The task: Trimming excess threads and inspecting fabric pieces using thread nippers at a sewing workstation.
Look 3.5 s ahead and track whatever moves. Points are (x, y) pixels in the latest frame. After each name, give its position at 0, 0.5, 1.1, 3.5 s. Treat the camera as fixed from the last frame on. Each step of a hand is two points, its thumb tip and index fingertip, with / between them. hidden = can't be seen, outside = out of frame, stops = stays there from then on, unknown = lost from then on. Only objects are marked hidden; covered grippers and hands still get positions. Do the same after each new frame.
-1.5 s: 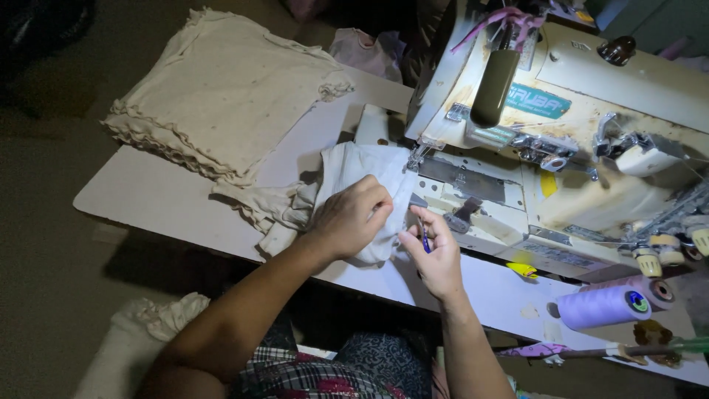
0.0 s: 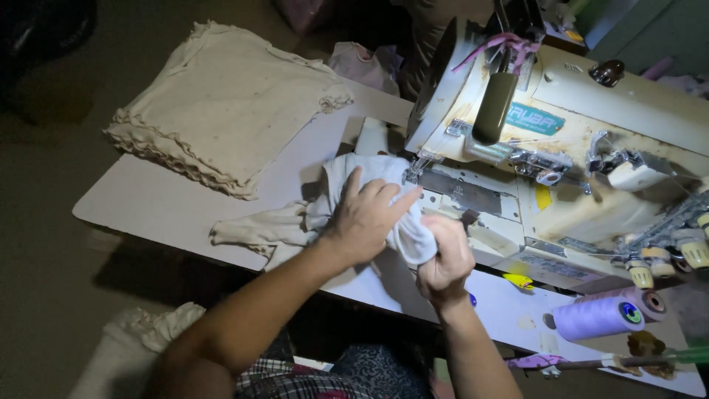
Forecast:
white fabric garment: (352, 202) (362, 201) (369, 178) (336, 156)
left hand: (393, 212)/(414, 193) (376, 209)/(376, 211) (382, 165)/(385, 162) (372, 135)/(382, 118)
right hand: (412, 237)/(415, 229) (402, 257)/(402, 247) (402, 208)/(402, 201) (625, 347)/(601, 334)

